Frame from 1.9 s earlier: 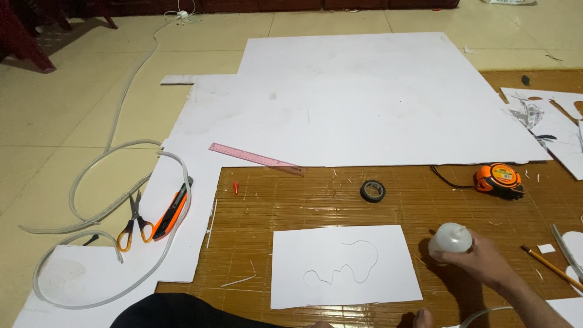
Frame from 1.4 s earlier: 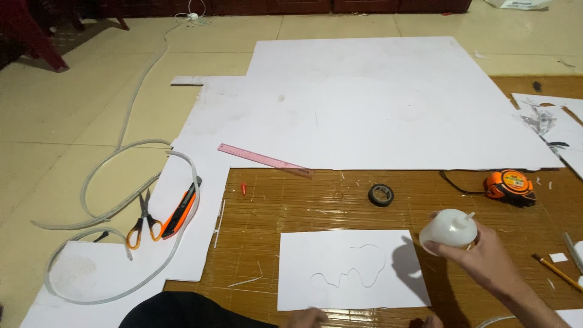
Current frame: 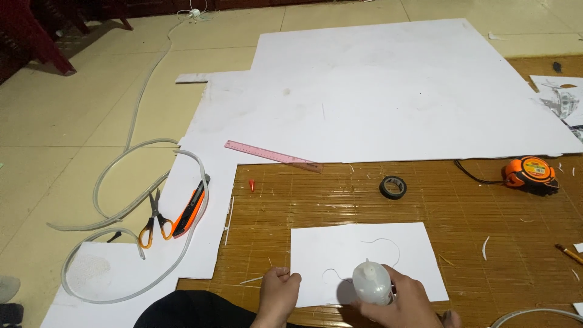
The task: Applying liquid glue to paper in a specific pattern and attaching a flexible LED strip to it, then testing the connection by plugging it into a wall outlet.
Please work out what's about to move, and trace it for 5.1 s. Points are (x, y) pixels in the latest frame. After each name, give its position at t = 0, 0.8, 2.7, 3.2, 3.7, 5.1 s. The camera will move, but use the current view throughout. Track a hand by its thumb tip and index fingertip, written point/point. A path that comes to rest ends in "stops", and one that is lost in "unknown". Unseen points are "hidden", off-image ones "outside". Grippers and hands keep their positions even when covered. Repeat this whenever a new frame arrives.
translucent glue bottle: (372, 282) (410, 265) hidden hidden (407, 316) (407, 320)
small white sheet with squiggly line: (364, 255) (416, 252) (378, 255) (379, 262) (390, 259) (394, 261)
left hand: (294, 280)/(287, 275) (338, 299)/(341, 298) (319, 253)/(318, 256) (313, 262)/(323, 268) (314, 267)/(326, 271) (320, 265)/(334, 270)
right hand: (361, 309)/(369, 272) (388, 286)/(404, 262) unknown

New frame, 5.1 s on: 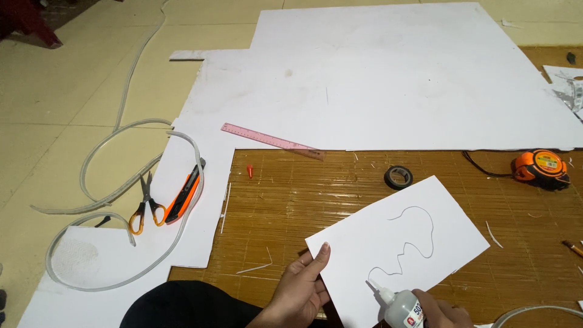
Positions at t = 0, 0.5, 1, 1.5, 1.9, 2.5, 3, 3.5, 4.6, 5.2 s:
right hand: (405, 323)/(414, 293) (395, 320)/(415, 295) (387, 316)/(408, 298) outside/(408, 298) (396, 327)/(410, 297) (399, 327)/(408, 297) (386, 327)/(405, 300) (396, 325)/(409, 297) outside/(420, 290) outside/(422, 293)

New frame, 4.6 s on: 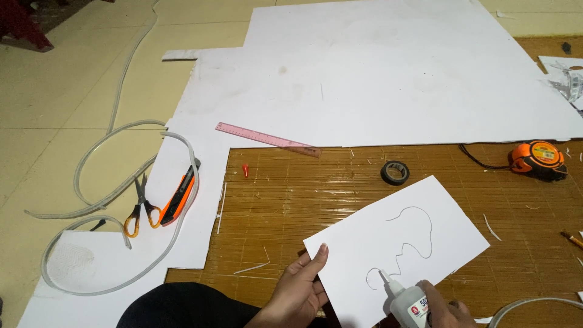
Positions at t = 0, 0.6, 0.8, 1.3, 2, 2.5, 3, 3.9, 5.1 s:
right hand: (418, 327)/(420, 284) (419, 324)/(423, 287) (421, 321)/(424, 286) (416, 325)/(419, 289) (416, 320)/(421, 289) (414, 323)/(420, 290) (415, 317)/(420, 287) (410, 317)/(415, 288) (422, 321)/(425, 283)

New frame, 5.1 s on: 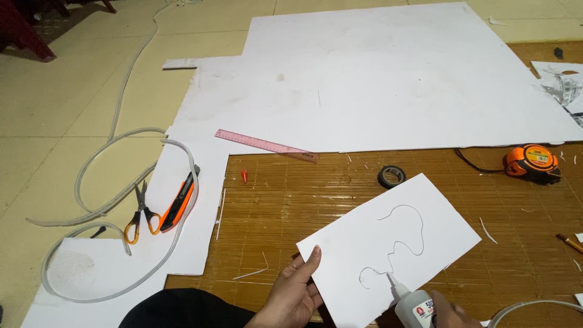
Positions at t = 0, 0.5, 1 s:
right hand: outside/(425, 291) (414, 325)/(429, 291) (409, 327)/(430, 294)

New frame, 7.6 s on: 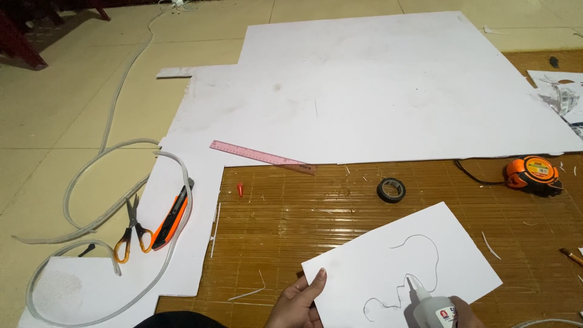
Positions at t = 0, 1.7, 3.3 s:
right hand: (456, 297)/(451, 303) (435, 303)/(438, 298) outside/(439, 305)

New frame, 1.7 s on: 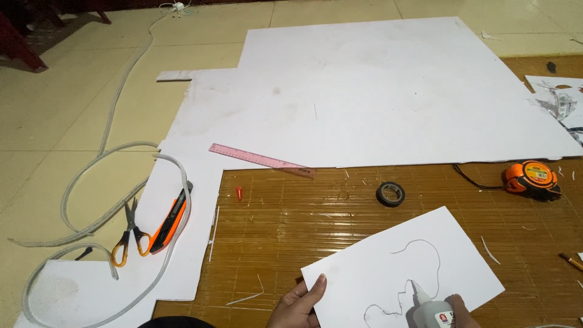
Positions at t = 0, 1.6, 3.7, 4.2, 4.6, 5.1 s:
translucent glue bottle: (433, 313) (438, 320) hidden hidden (447, 312) (449, 313)
small white sheet with squiggly line: (404, 278) (405, 278) (400, 267) (399, 266) (392, 267) (397, 270)
left hand: (320, 280)/(327, 284) (320, 276)/(328, 282) (317, 267)/(326, 275) (317, 266)/(328, 271) (312, 266)/(322, 273) (313, 269)/(321, 277)
right hand: (437, 308)/(440, 303) outside/(440, 310) unknown

